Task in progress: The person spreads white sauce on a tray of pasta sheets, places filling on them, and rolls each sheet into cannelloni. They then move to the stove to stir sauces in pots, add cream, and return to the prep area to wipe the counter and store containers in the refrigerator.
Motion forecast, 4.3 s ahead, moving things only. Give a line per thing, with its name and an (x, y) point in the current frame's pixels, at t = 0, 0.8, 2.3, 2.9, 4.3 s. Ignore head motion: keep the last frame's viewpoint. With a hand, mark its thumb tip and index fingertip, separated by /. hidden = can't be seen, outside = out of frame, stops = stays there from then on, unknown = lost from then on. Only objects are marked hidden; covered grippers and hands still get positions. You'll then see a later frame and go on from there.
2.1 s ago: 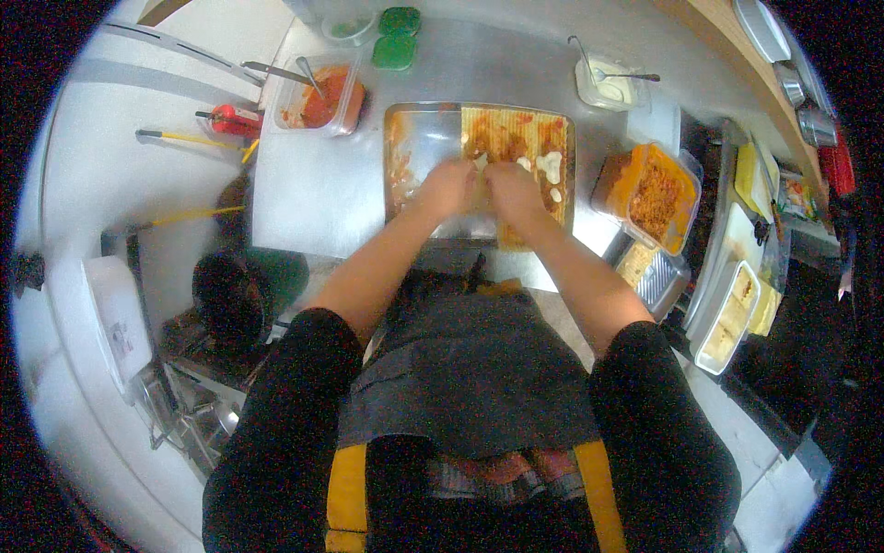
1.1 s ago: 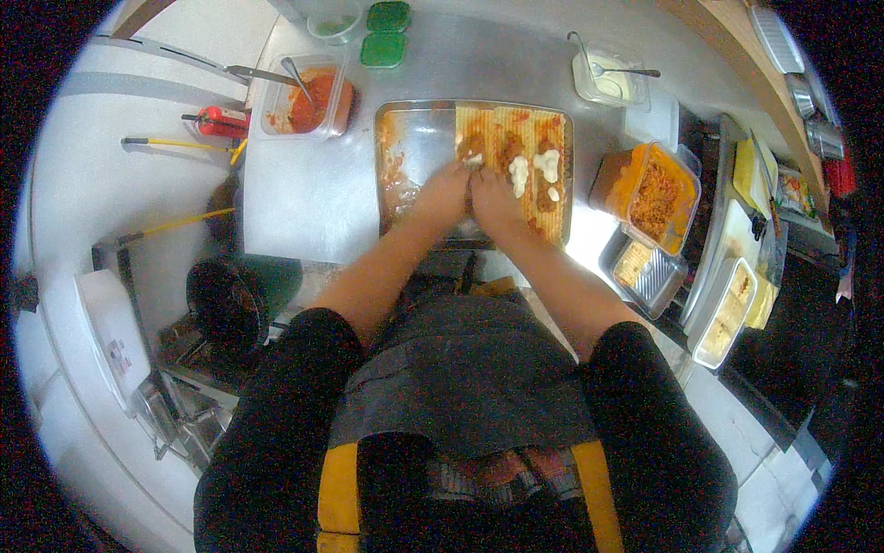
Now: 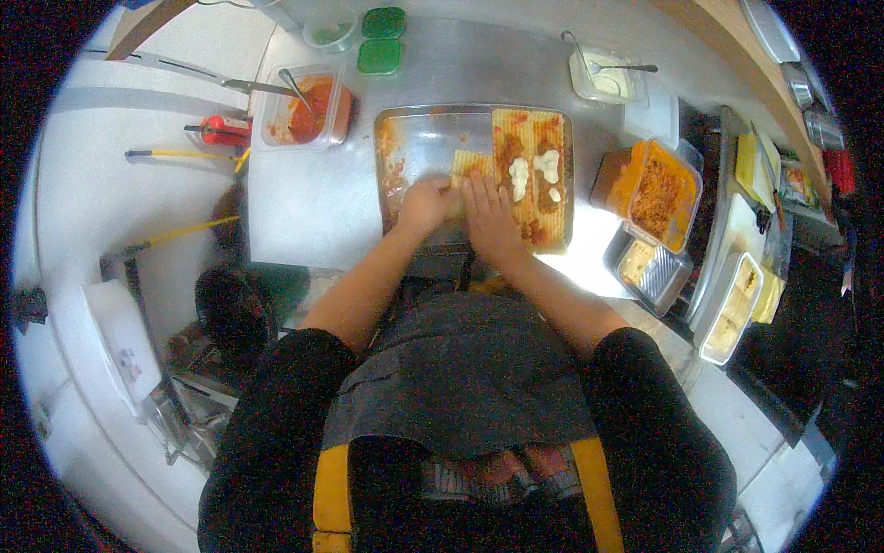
filled pasta sheet: (467, 177) (468, 180) (452, 191) (452, 199) (657, 250)
left hand: (460, 192)/(453, 185) (457, 212)/(457, 191) (428, 192)/(421, 180) (435, 201)/(436, 200) (428, 244)/(430, 249)
right hand: (474, 212)/(469, 181) (470, 211)/(467, 188) (480, 206)/(488, 203) (450, 189)/(439, 182) (652, 243)/(657, 246)

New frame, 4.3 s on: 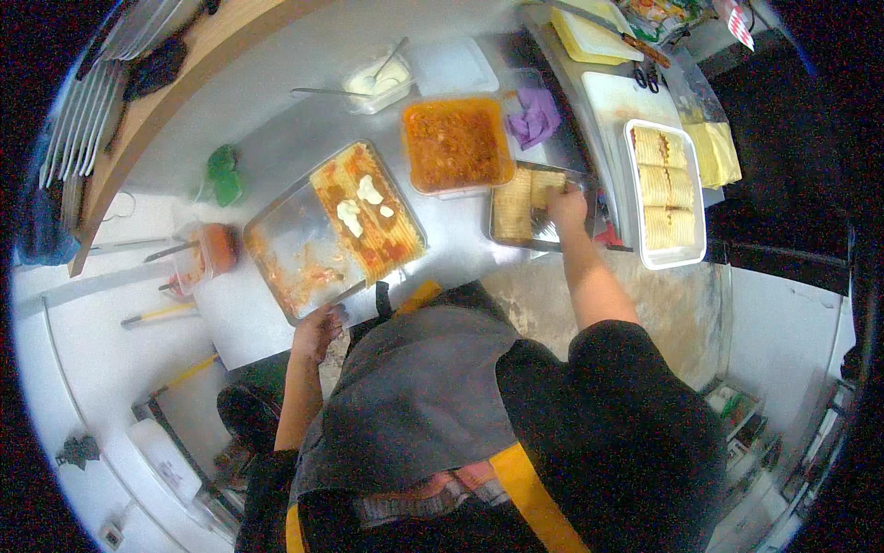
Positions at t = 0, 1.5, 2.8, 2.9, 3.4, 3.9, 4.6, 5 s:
left hand: (325, 306)/(333, 308) (343, 224)/(339, 217) (349, 239)/(349, 235) (349, 236)/(346, 234) (345, 235)/(344, 236) (344, 247)/(335, 223) (345, 259)/(339, 235) (346, 251)/(346, 238)
right hand: (548, 186)/(561, 185) (368, 224)/(367, 215) (365, 243)/(367, 218) (365, 239)/(365, 216) (367, 236)/(361, 221) (363, 244)/(354, 223) (359, 253)/(347, 231) (363, 247)/(354, 229)

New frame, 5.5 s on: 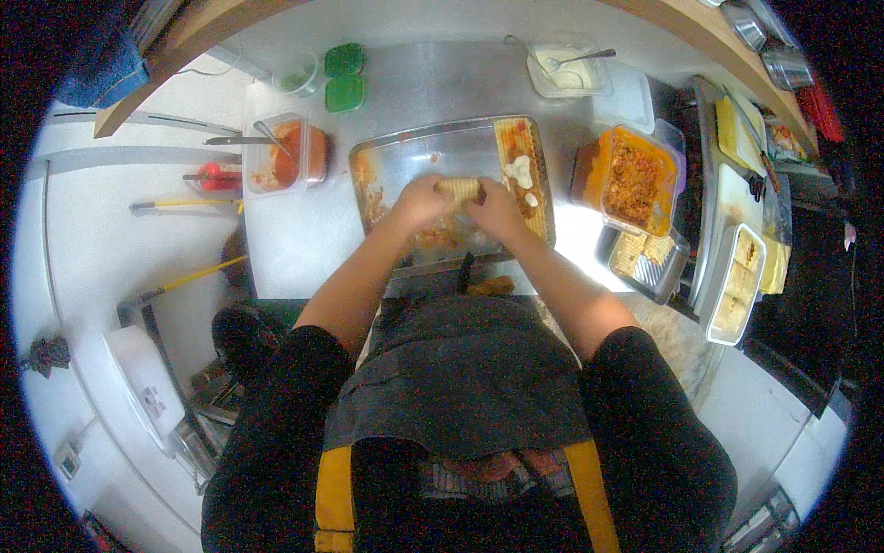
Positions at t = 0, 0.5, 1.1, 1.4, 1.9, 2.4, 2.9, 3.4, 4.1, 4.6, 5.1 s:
filled pasta sheet: (460, 189) (461, 184) (458, 191) (471, 194) (459, 230) (638, 277) (632, 267) (628, 260) (645, 270) stops
filled pasta sheet: (522, 180) (522, 180) (522, 180) (522, 180) (522, 180) (522, 180) (522, 180) (522, 180) (522, 180) (507, 199) (506, 187)
left hand: (453, 196)/(445, 185) (455, 192)/(448, 186) (446, 186)/(443, 174) (463, 194)/(459, 190) (440, 218)/(434, 221) (440, 230)/(437, 233) (450, 249)/(446, 253) (442, 268)/(439, 255) (403, 272)/(406, 261) (500, 268)/(495, 262) (498, 212)/(491, 207)
right hand: (469, 204)/(477, 188) (473, 197)/(486, 172) (466, 216)/(473, 186) (472, 210)/(471, 209) (455, 212)/(443, 208) (644, 262)/(635, 253) (643, 257)/(645, 261) (645, 241)/(641, 250) (539, 284)/(532, 267) (521, 266)/(514, 261) (525, 217)/(524, 208)

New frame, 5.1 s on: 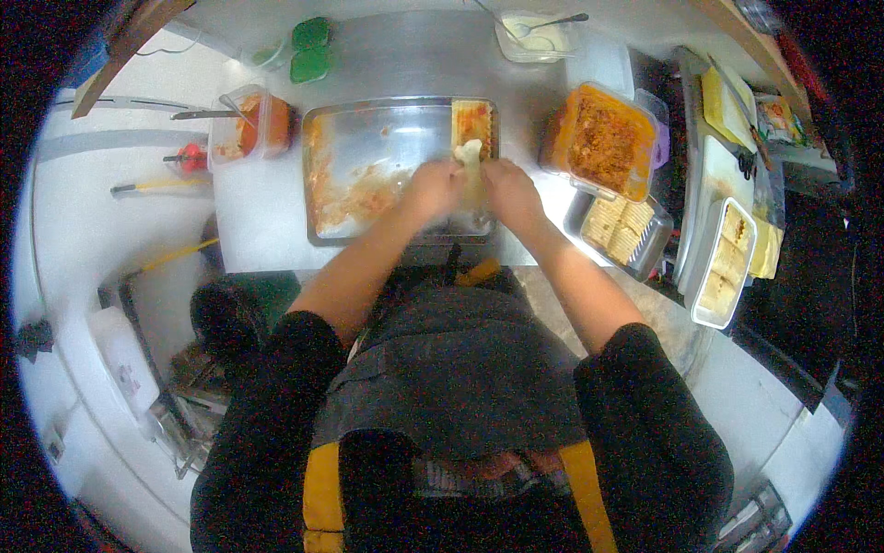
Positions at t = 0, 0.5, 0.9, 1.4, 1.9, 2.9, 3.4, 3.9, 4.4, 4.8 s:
filled pasta sheet: (471, 155) (471, 148) (470, 147) (459, 174) (459, 167) (459, 161) (459, 153) (454, 173) (454, 164) (450, 163)
left hand: (463, 181)/(457, 177) (461, 187)/(466, 162) (459, 186)/(464, 167) (452, 194)/(447, 184) (428, 167)/(432, 163) (443, 171)/(439, 156) (447, 183)/(454, 160) (448, 192)/(445, 178) (435, 165)/(434, 168) (418, 158)/(427, 159)
right hand: (489, 185)/(489, 176) (474, 196)/(478, 166) (474, 191)/(473, 178) (465, 201)/(471, 182) (471, 179)/(484, 156) (455, 194)/(452, 161) (463, 192)/(461, 163) (463, 193)/(467, 169) (466, 173)/(482, 151) (466, 173)/(477, 150)

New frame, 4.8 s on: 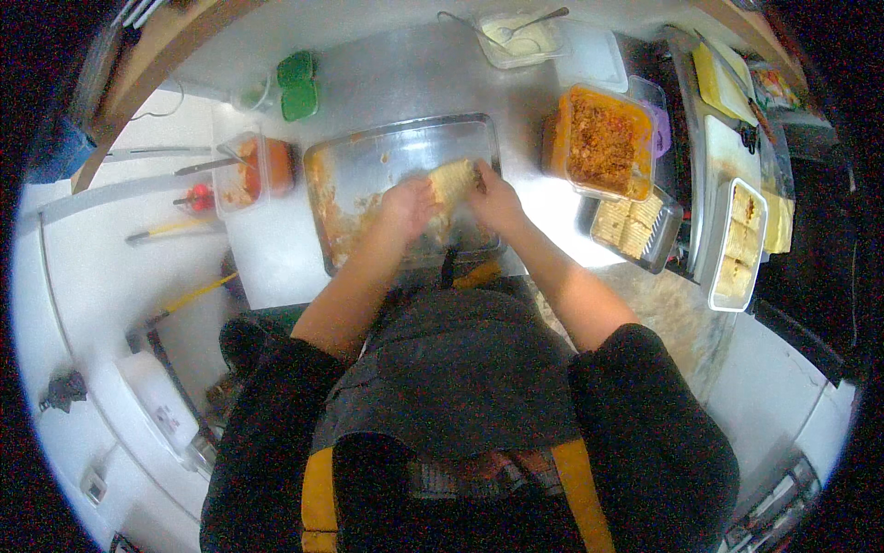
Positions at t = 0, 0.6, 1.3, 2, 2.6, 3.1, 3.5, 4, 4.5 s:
filled pasta sheet: (453, 182) (460, 178) (465, 200) (662, 237) (652, 228) (663, 233) hidden hidden hidden
large metal baking tray: (402, 191) (402, 191) (402, 191) (402, 191) (402, 191) (402, 191) (420, 175) (419, 214) (305, 358)
left hand: (422, 179)/(431, 179) (433, 173)/(428, 171) (425, 187)/(431, 183) (391, 221)/(391, 211) (375, 223)/(377, 226) (334, 243)/(342, 244) (355, 318)/(359, 318) (389, 437)/(392, 436) (431, 480)/(433, 477)
right hand: (471, 190)/(478, 164) (473, 201)/(476, 195) (466, 194)/(452, 185) (669, 233)/(664, 223) (642, 241)/(646, 238) (596, 233)/(596, 227) (492, 204)/(494, 197) (511, 234)/(510, 227) (404, 354)/(391, 352)

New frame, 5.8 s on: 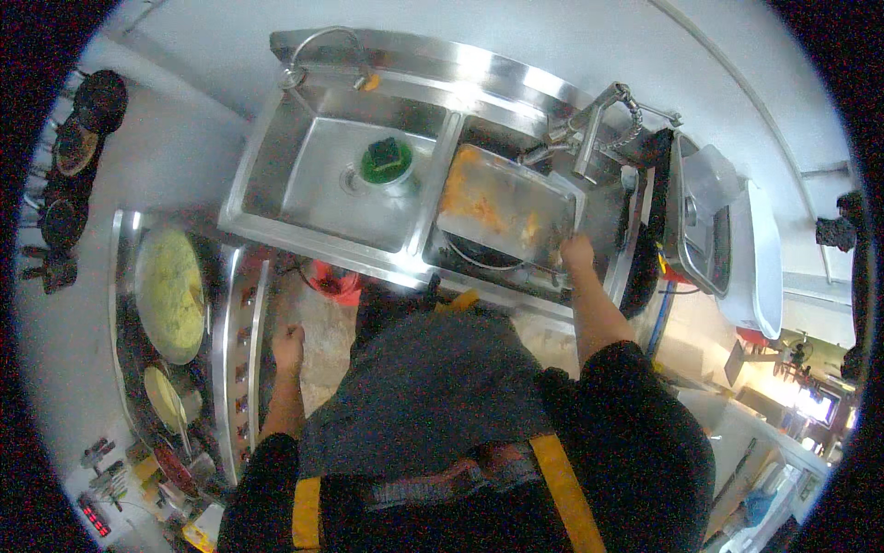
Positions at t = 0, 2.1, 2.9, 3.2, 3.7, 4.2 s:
wooden stirring spoon: hidden hidden (197, 302) (197, 302) (205, 269) (186, 289)
metal faucet handle: (539, 153) (564, 134) hidden hidden hidden hidden
left hand: (297, 326)/(296, 327) (564, 148)/(558, 141) (354, 395)/(348, 392) (376, 466)/(377, 467) (399, 469)/(404, 468) (362, 463)/(368, 463)
right hand: (565, 239)/(571, 238) (553, 211)/(555, 206) (535, 244)/(535, 221) (342, 297)/(327, 280) (208, 267)/(211, 259) (198, 281)/(202, 275)

